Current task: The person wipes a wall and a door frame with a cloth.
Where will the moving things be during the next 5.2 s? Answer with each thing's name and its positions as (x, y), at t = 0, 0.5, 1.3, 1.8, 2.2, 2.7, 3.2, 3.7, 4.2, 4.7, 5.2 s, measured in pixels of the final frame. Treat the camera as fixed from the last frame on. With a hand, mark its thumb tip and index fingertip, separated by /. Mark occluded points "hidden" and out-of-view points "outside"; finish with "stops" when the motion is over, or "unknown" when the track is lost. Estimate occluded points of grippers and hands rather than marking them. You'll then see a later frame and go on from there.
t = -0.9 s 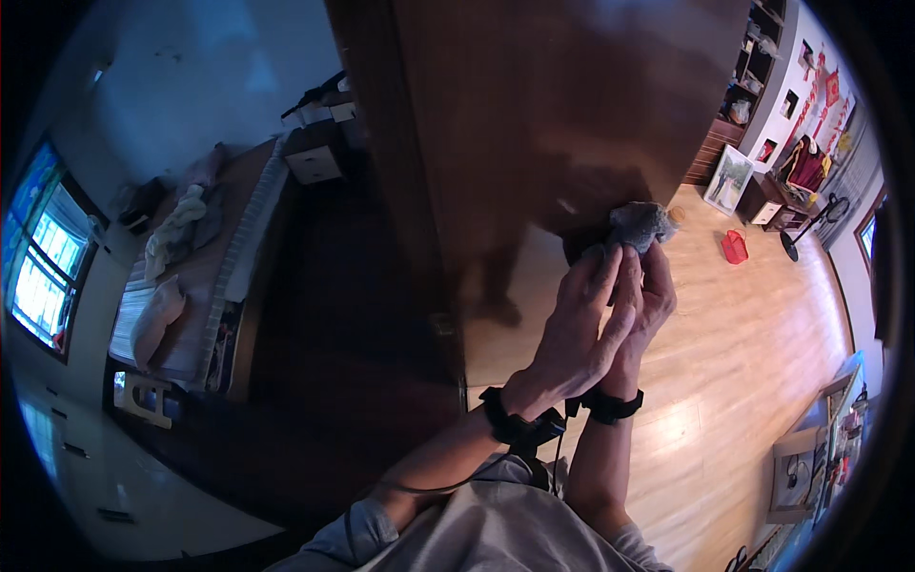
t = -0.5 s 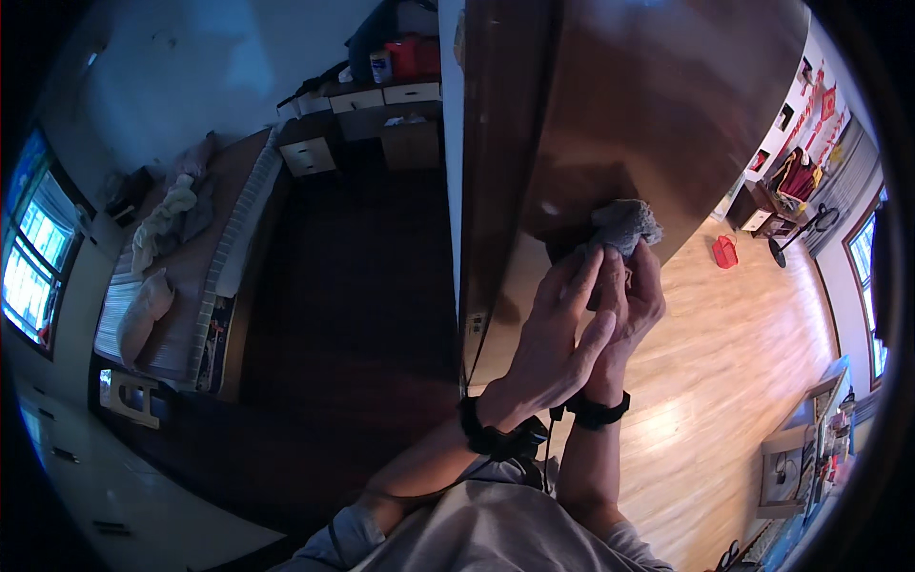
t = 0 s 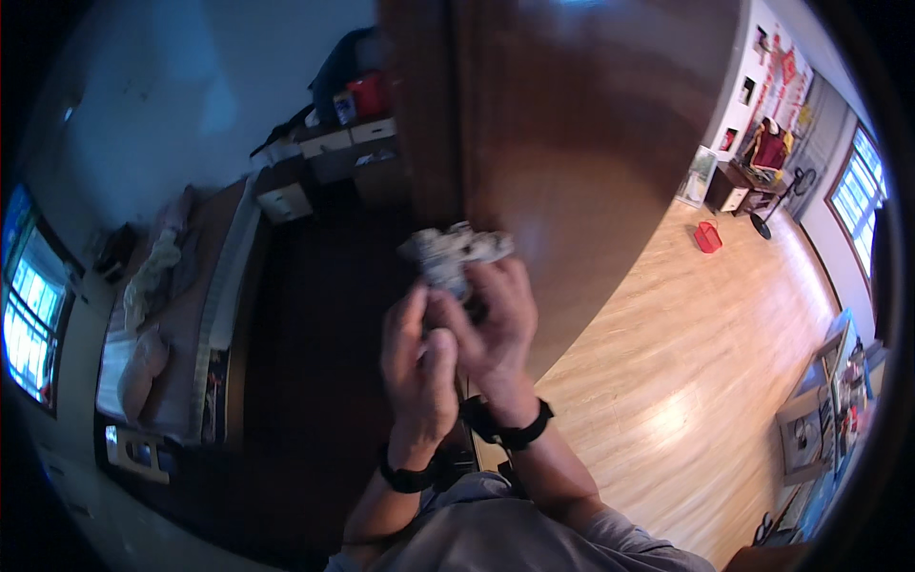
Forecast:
crumpled gray cloth: (455, 255) (488, 251) (658, 212) (517, 195) (394, 221) (582, 144) (673, 135) (548, 74) (358, 98) (522, 58) (678, 109)
left hand: (446, 336)/(427, 287) (502, 316)/(467, 275) (665, 280)/(642, 229) (510, 284)/(488, 227) (420, 303)/(411, 243) (592, 246)/(549, 185) (572, 205)/(546, 162) (498, 210)/(470, 124) (334, 224)/(340, 153) (549, 163)/(481, 86) (689, 186)/(646, 115)
right hand: (444, 293)/(469, 266) (490, 285)/(512, 252) (644, 238)/(654, 220) (495, 234)/(526, 205) (411, 264)/(414, 226) (589, 183)/(612, 149) (665, 156)/(684, 138) (534, 121)/(577, 80) (375, 152)/(392, 105) (514, 115)/(548, 65) (655, 135)/(681, 113)

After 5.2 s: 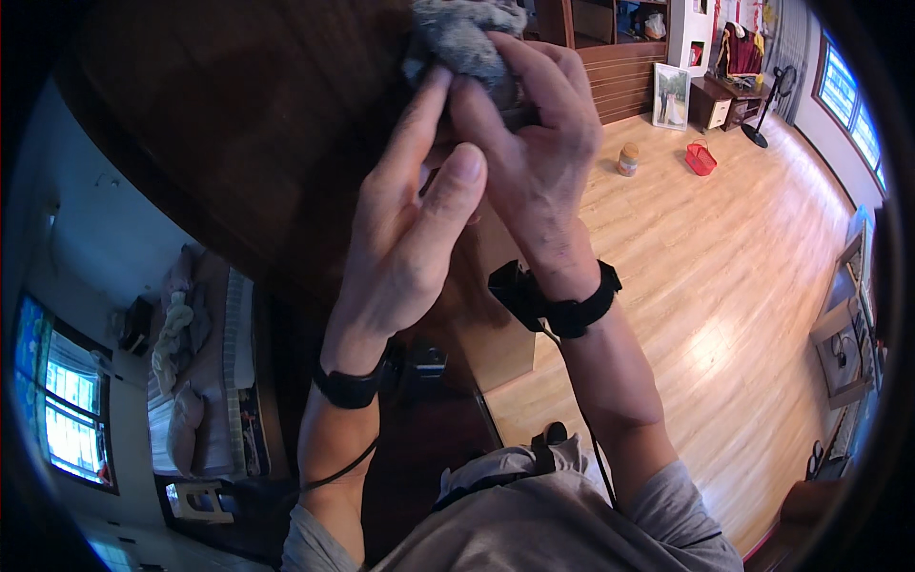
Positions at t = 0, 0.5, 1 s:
crumpled gray cloth: (465, 40) (438, 56) (202, 121)
left hand: (466, 148)/(438, 69) (385, 169)/(416, 88) (180, 268)/(229, 150)
right hand: (461, 86)/(488, 40) (433, 90)/(463, 48) (225, 149)/(230, 91)

